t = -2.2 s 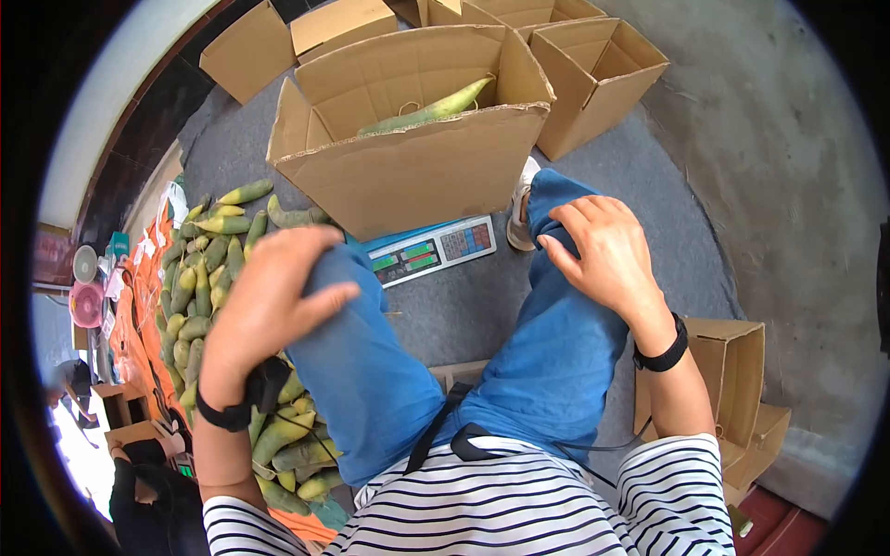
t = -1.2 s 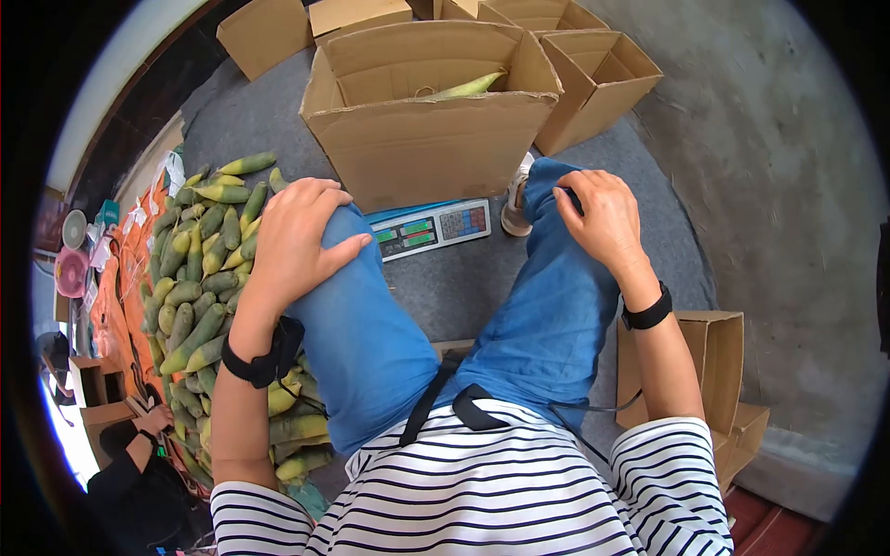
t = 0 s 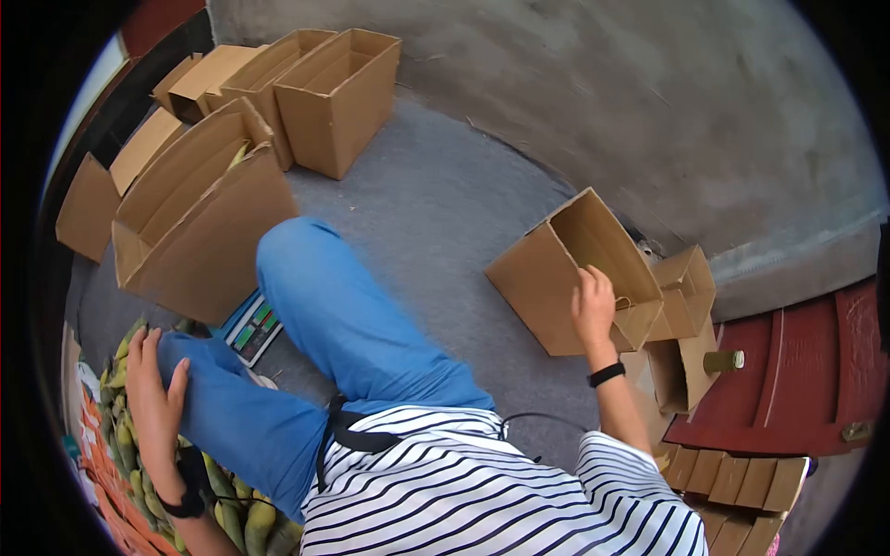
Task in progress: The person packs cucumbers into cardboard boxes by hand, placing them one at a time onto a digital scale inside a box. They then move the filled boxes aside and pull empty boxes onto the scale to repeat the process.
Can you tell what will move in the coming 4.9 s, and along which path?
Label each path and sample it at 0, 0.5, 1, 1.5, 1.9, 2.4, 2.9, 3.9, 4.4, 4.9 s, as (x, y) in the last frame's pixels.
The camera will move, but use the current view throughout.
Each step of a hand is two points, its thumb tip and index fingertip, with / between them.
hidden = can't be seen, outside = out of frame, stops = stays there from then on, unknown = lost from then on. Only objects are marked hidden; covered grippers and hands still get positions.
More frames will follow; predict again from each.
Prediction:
cardboard box of cucumbers: (202, 215) (202, 215) (202, 215) (191, 219) (186, 218) (180, 221) (180, 225) (204, 212) (200, 212) (207, 205)
cardboard box of cucumbers: (570, 278) (575, 273) (580, 279) (565, 309) stops
left hand: (175, 364)/(154, 331) (215, 260)/(212, 231) (113, 218)/(113, 211) (115, 233)/(105, 234) (117, 239)/(102, 240) (119, 255)/(107, 257) (124, 259)/(115, 272) (127, 258)/(125, 279) (131, 264)/(131, 283) (139, 262)/(145, 271)
right hand: (576, 290)/(582, 272) (501, 252)/(503, 250) (528, 256)/(532, 252) (510, 254)/(519, 251) (121, 388)/(133, 398) (87, 408)/(96, 416) (206, 119)/(213, 126) (257, 121)/(279, 117) (252, 126)/(274, 123) (275, 130)/(293, 130)

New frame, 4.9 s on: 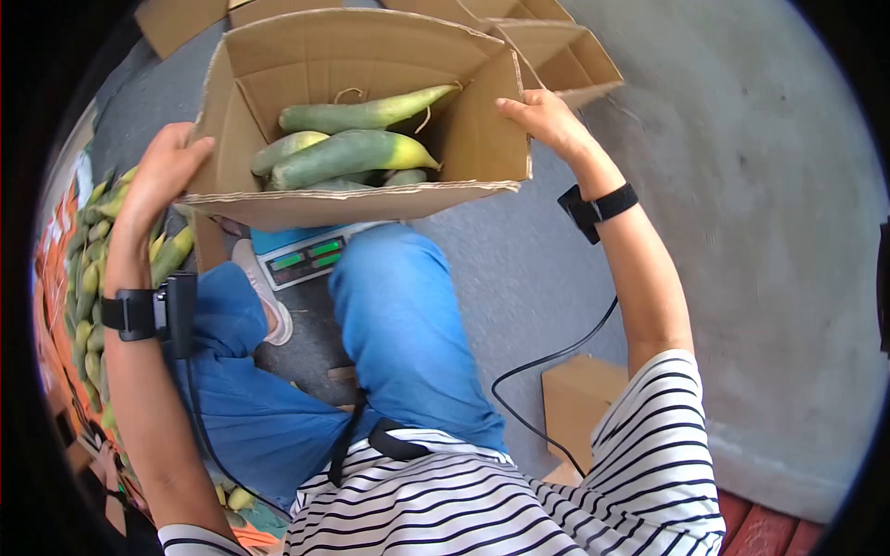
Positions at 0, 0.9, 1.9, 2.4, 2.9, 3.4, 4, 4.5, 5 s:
cardboard box of cucumbers: (359, 125) (602, 296) (605, 302) (621, 337) (606, 332) (621, 343) (600, 357) stops
open cardboard box: (567, 63) (567, 63) (567, 63) (567, 63) (567, 63) (567, 63) (567, 63) (535, 130) (542, 222)
left hand: (214, 138)/(215, 152) (470, 180)/(442, 193) (403, 194)/(377, 194) (446, 209)/(424, 203) (430, 196)/(405, 192) (416, 216)/(389, 208) (417, 241)/(390, 224) (431, 253)/(405, 237) (410, 264)/(393, 243)
right hand: (499, 105)/(507, 113) (676, 325)/(680, 313) (524, 318)/(531, 304) (529, 294)/(538, 290) (537, 302)/(544, 296) (556, 343)/(558, 337) (526, 87)/(543, 72) (535, 164)/(550, 169) (547, 291)/(551, 268)

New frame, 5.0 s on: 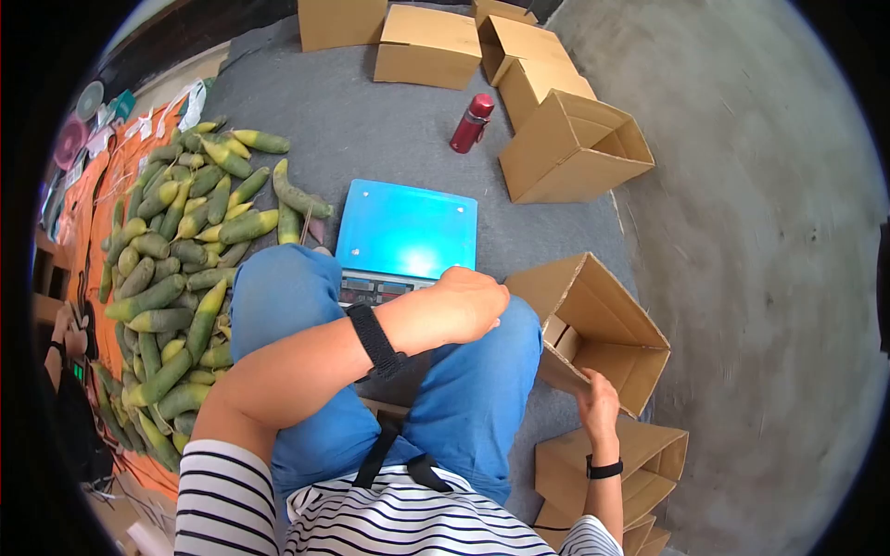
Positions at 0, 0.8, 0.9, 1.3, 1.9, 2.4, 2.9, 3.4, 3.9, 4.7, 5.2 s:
open cardboard box: (591, 331) (486, 171) (427, 181) (416, 178) (406, 188) (409, 177) (424, 178) (440, 187) (458, 187) (411, 191) (406, 178)
green-yellow cucumber: hidden hidden hidden hidden hidden hidden (212, 334) (163, 280) (410, 138) hidden hidden
green-yellow cucumber: (207, 317) (207, 317) (207, 317) (207, 317) (207, 317) (207, 317) (207, 317) hidden hidden (230, 352) (230, 350)
left hand: (493, 324)/(485, 304) (542, 311)/(552, 286) (506, 259)/(508, 227) (470, 244)/(470, 216) (153, 167)/(165, 146) (212, 329)/(199, 314) (214, 323)/(205, 320) (165, 289)/(147, 274) (405, 170)/(405, 125) (235, 343)/(226, 327) (248, 360)/(241, 334)
right hand: (577, 390)/(586, 372) (526, 236)/(526, 226) (483, 225)/(477, 214) (461, 227)/(444, 207) (428, 227)/(428, 199) (446, 218)/(446, 182) (446, 223)/(456, 205) (447, 234)/(459, 221) (454, 235)/(454, 223) (442, 224)/(456, 219) (440, 220)/(454, 212)

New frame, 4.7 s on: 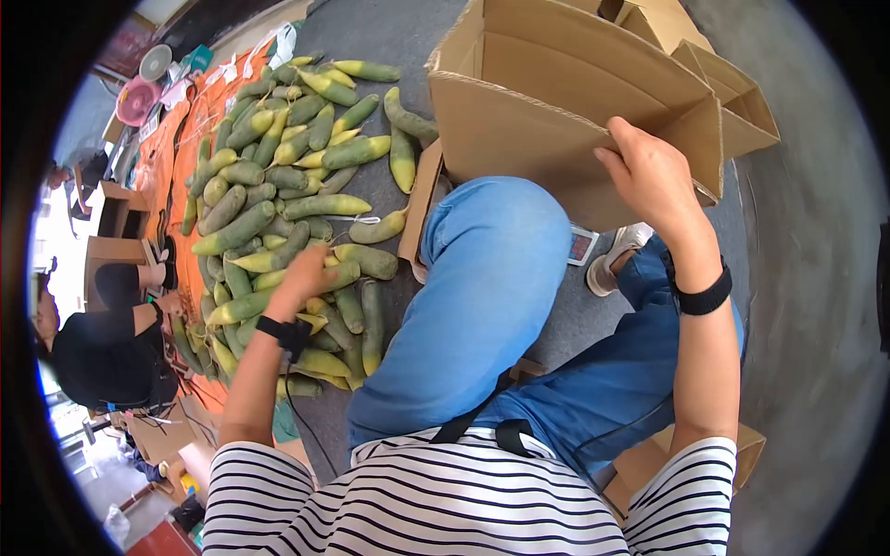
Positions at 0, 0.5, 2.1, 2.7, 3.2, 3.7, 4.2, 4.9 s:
left hand: (335, 269)/(326, 252) (346, 289)/(341, 261) (342, 233)/(334, 214) unknown

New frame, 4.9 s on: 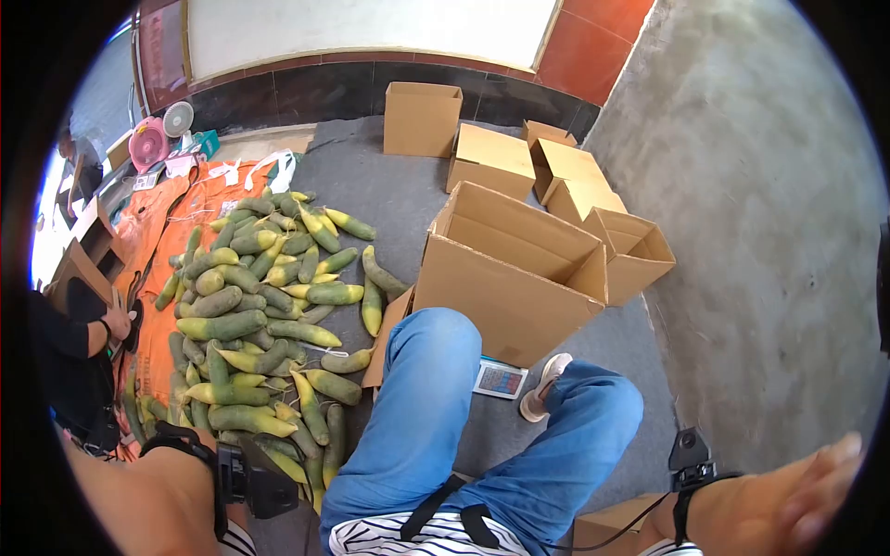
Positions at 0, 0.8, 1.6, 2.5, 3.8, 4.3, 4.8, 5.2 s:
green-yellow cucumber: (248, 420) (248, 420) (248, 420) (248, 420) (431, 227) (540, 272) hidden hidden
green-yellow cucumber: (229, 395) (229, 395) (229, 395) (229, 395) (229, 395) (229, 395) (229, 395) (257, 403)

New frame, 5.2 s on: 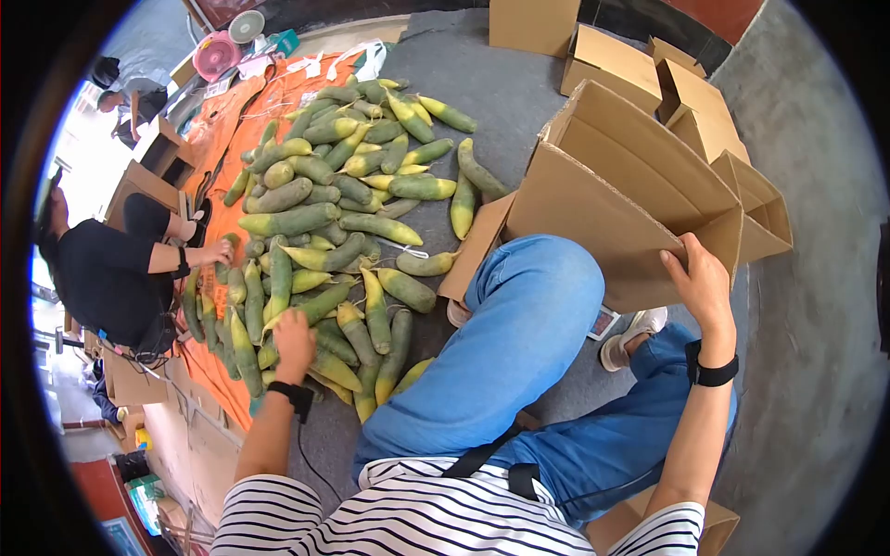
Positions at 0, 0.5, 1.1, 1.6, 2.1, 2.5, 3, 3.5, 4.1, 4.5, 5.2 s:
open cardboard box: (626, 197) (640, 199) (649, 209) (641, 206) (619, 202) (637, 193) (642, 204) (654, 211) (634, 206) (624, 199) (644, 208)
green-yellow cucumber: (311, 309) (345, 309) (621, 155) hidden hidden hidden hidden hidden hidden hidden hidden
green-yellow cucumber: hidden hidden hidden hidden (300, 350) (298, 347) (320, 309) (675, 93) hidden hidden hidden
green-yellow cucumber: (356, 334) (356, 334) (356, 334) (356, 334) (356, 334) (356, 334) (356, 334) (356, 334) (356, 334) (356, 331) (487, 161)
left hand: (311, 333)/(302, 314) (330, 338)/(315, 319) (495, 210)/(476, 146) (430, 280)/(428, 261) (314, 358)/(299, 363) (319, 346)/(308, 352) (339, 318)/(317, 302) (686, 169)/(684, 125) (423, 233)/(419, 219) (371, 358)/(355, 356) (472, 192)/(468, 200)

